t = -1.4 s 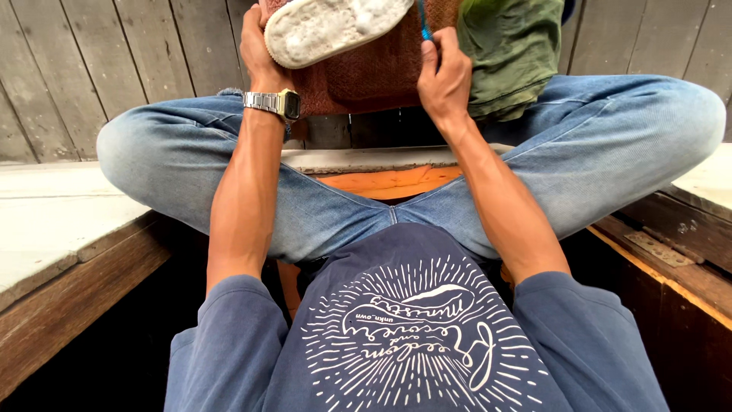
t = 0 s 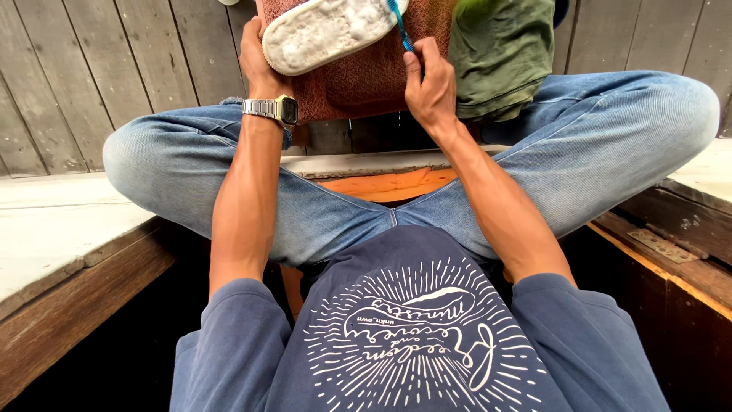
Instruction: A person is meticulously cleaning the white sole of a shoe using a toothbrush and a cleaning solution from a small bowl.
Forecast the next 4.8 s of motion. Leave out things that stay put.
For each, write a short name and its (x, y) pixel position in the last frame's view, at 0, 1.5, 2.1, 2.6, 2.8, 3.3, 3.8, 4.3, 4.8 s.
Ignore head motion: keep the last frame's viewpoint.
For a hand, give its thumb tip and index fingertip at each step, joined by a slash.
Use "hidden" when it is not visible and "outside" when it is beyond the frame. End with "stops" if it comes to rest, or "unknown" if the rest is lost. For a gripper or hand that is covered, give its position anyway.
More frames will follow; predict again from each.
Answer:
blue toothbrush: (404, 34) (418, 32) (411, 28) (400, 32) (417, 25) (398, 33) (416, 24) (403, 30) (420, 30)
left hand: (263, 20)/(259, 43) (259, 17)/(255, 46) (262, 20)/(256, 46) (262, 18)/(266, 41) (260, 16)/(274, 39) (259, 18)/(284, 49) (257, 17)/(291, 49) (260, 17)/(297, 45) (257, 14)/(295, 40)

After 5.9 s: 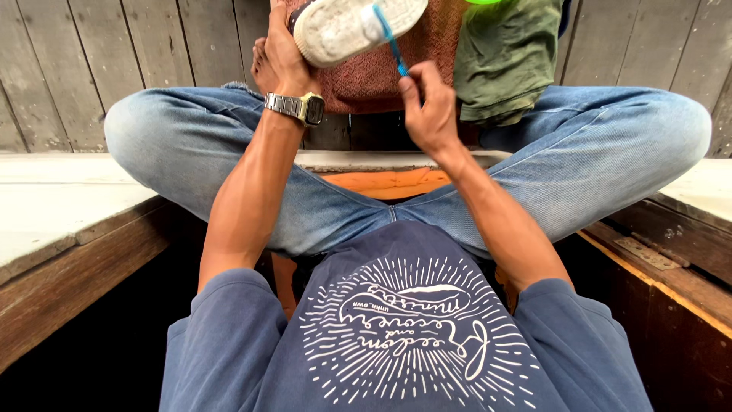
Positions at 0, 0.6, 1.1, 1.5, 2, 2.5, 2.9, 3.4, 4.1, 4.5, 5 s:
blue toothbrush: (396, 53) (398, 44) (416, 34) (424, 34) (389, 57) (414, 44) (383, 68) (411, 43) (413, 36) (418, 29) (391, 42)
left hand: (281, 4)/(305, 32) (285, 3)/(311, 16) (290, 5)/(312, 25) (289, 4)/(311, 19) outside/(302, 12) (283, 2)/(298, 16) (283, 2)/(299, 12) (282, 4)/(303, 26) outside/(305, 26) (281, 7)/(298, 25) (275, 2)/(296, 34)
right hand: (408, 77)/(414, 81) (407, 69)/(412, 74) (417, 56)/(421, 65) (422, 56)/(427, 67) (404, 75)/(409, 80) (415, 70)/(420, 78) (388, 91)/(392, 102) (416, 61)/(423, 70) (418, 54)/(423, 62) (421, 48)/(425, 56) (407, 61)/(412, 66)

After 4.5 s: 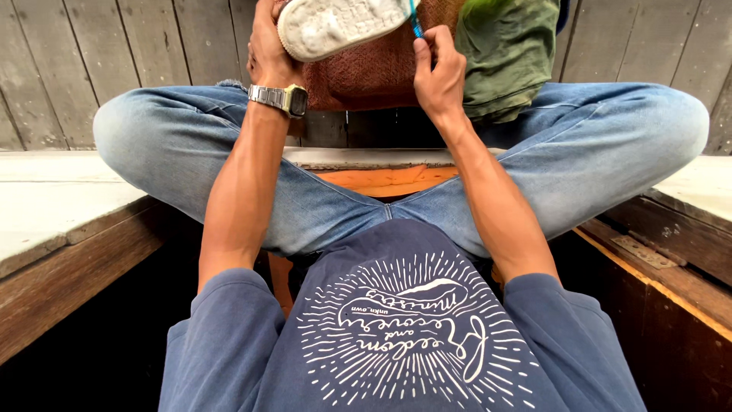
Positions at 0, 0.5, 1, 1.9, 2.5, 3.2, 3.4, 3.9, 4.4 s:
blue toothbrush: (415, 23) (387, 36) (410, 35) (420, 26) (418, 27) (415, 26) (397, 37) (386, 40) (417, 25)
right hand: (418, 42)/(423, 51) (404, 55)/(409, 60) (412, 58)/(417, 66) (421, 43)/(424, 53) (417, 43)/(420, 53) (416, 46)/(419, 56) (402, 63)/(407, 69) (398, 56)/(403, 62) (418, 42)/(422, 51)

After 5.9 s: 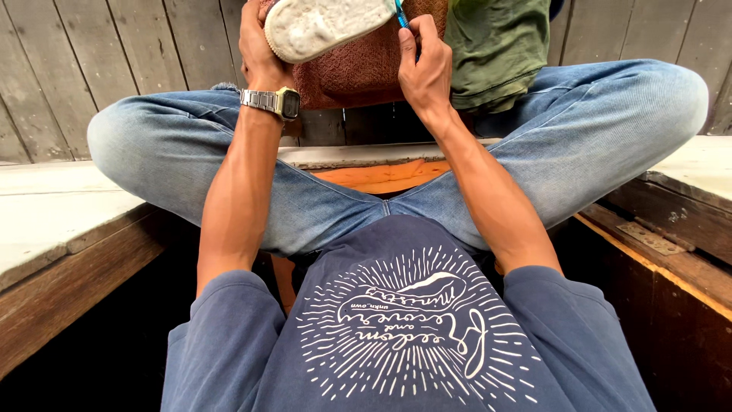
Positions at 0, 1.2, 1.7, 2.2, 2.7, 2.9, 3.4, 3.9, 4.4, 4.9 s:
left hand: outside/(272, 18) (251, 4)/(271, 21) (256, 7)/(264, 31) (252, 4)/(285, 13) (256, 3)/(274, 21) (256, 5)/(276, 20) (255, 5)/(274, 26) (253, 7)/(282, 32) (255, 11)/(280, 33) (253, 14)/(288, 30)

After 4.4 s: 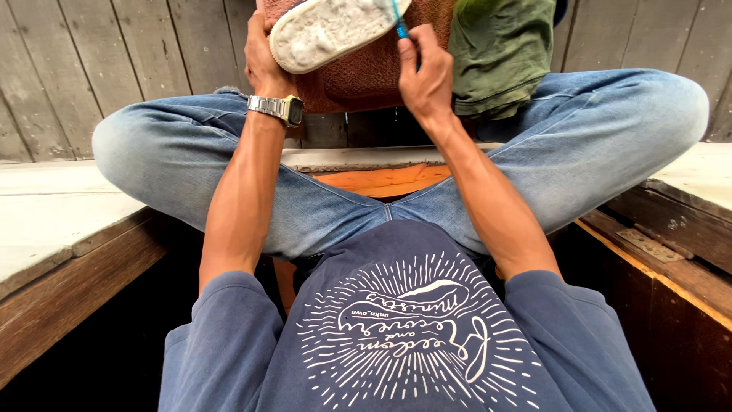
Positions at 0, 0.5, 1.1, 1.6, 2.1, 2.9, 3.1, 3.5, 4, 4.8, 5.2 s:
blue toothbrush: (400, 24) (409, 29) (394, 30) (406, 24) (399, 32) (407, 23) (399, 32) (409, 31) (372, 45) (403, 36) (393, 34)
left hand: (260, 13)/(284, 35) (257, 16)/(292, 32) (264, 22)/(280, 30) (278, 28)/(279, 29) (258, 16)/(283, 33) (284, 28)/(281, 26) (276, 28)/(280, 30) (282, 33)/(282, 32) (284, 33)/(282, 29) (283, 33)/(280, 35) (268, 25)/(285, 43)
right hand: (407, 38)/(411, 48) (414, 44)/(419, 55) (403, 44)/(410, 55) (412, 37)/(415, 49) (408, 48)/(413, 60) (413, 34)/(414, 45) (402, 48)/(408, 63) (413, 46)/(416, 59) (385, 60)/(394, 74) (408, 52)/(411, 66) (400, 49)/(404, 60)

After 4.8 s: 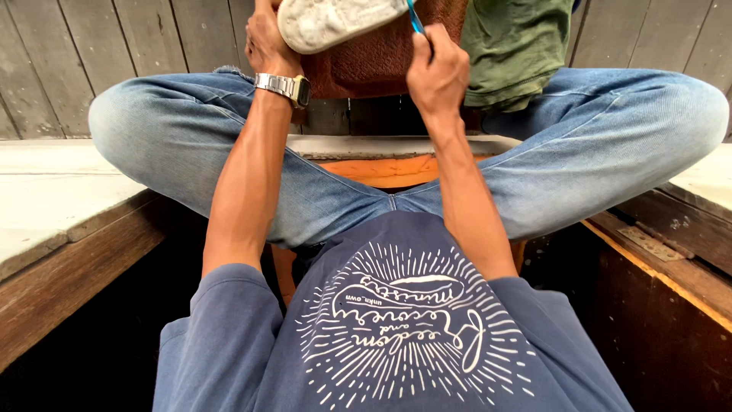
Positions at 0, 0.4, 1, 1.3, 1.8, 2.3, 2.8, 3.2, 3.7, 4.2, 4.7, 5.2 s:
blue toothbrush: (415, 19) (405, 16) (425, 22) (428, 19) (404, 24) (428, 19) (416, 22) (430, 21) (425, 14) (423, 14) (437, 20) (418, 8)
left hand: (287, 10)/(283, 12) (272, 0)/(289, 21) (288, 20)/(287, 19) (282, 18)/(263, 16) (280, 15)/(283, 23) (287, 5)/(289, 6) outside/(295, 13) outside/(296, 11) outside/(295, 6) outside/(292, 13) outside/(293, 15) outside/(292, 6)
right hand: (420, 37)/(422, 52) (412, 33)/(414, 45) (426, 38)/(427, 51) (427, 37)/(427, 54) (415, 39)/(417, 55) (431, 37)/(433, 49) (425, 37)/(426, 55) (434, 40)/(434, 54) (429, 31)/(430, 48) (428, 25)/(429, 42) (438, 34)/(437, 52) (426, 20)/(427, 35)

